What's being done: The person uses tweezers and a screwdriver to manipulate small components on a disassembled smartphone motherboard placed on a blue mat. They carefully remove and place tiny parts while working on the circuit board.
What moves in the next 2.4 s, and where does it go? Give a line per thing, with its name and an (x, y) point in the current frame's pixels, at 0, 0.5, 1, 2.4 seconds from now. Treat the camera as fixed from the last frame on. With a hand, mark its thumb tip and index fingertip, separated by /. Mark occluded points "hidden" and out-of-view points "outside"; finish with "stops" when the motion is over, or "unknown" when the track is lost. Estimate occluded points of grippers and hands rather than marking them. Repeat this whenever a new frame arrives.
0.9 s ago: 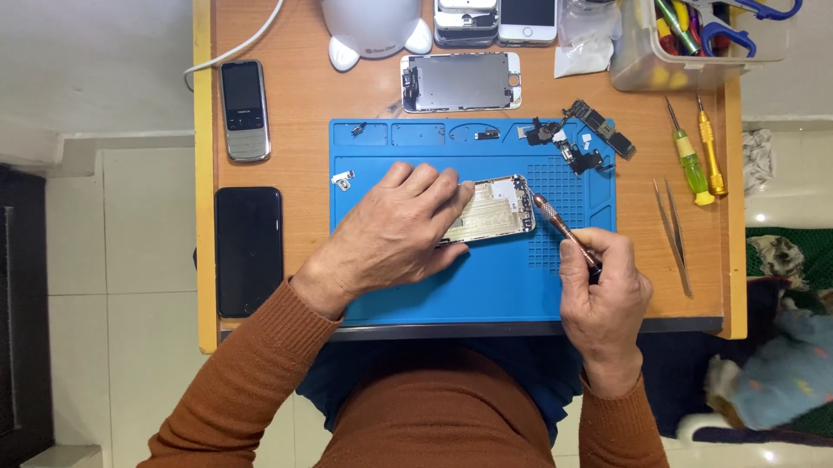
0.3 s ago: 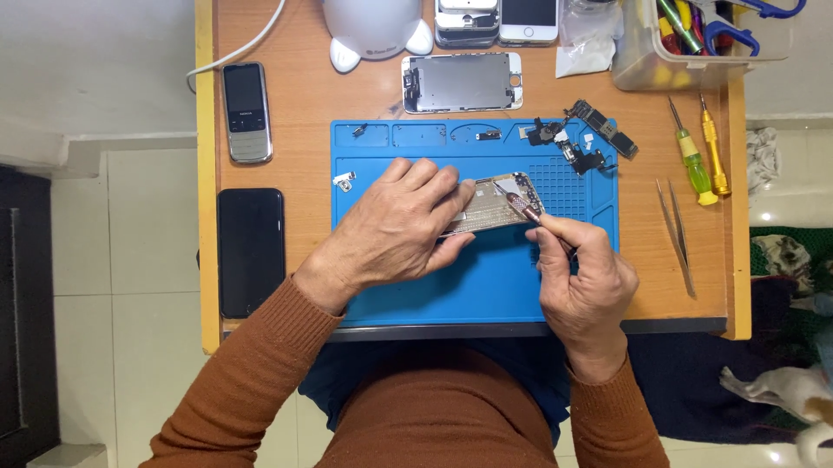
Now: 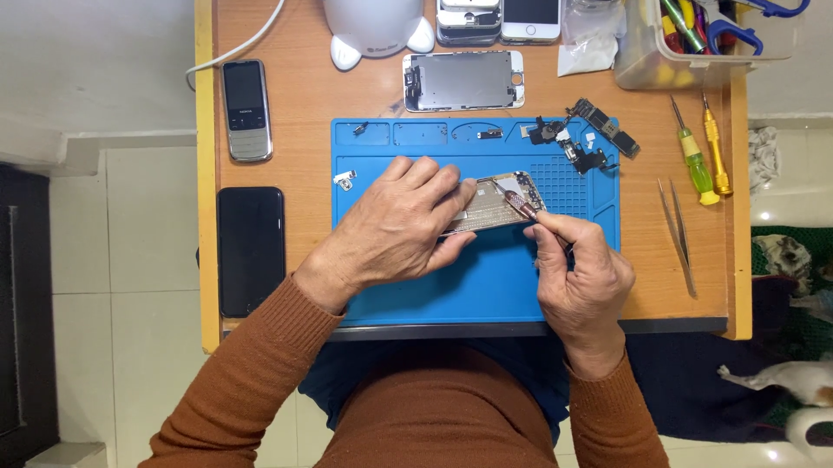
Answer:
right hand: (540, 224)/(541, 218) (539, 225)/(540, 219) (531, 220)/(541, 216) (537, 199)/(540, 211)

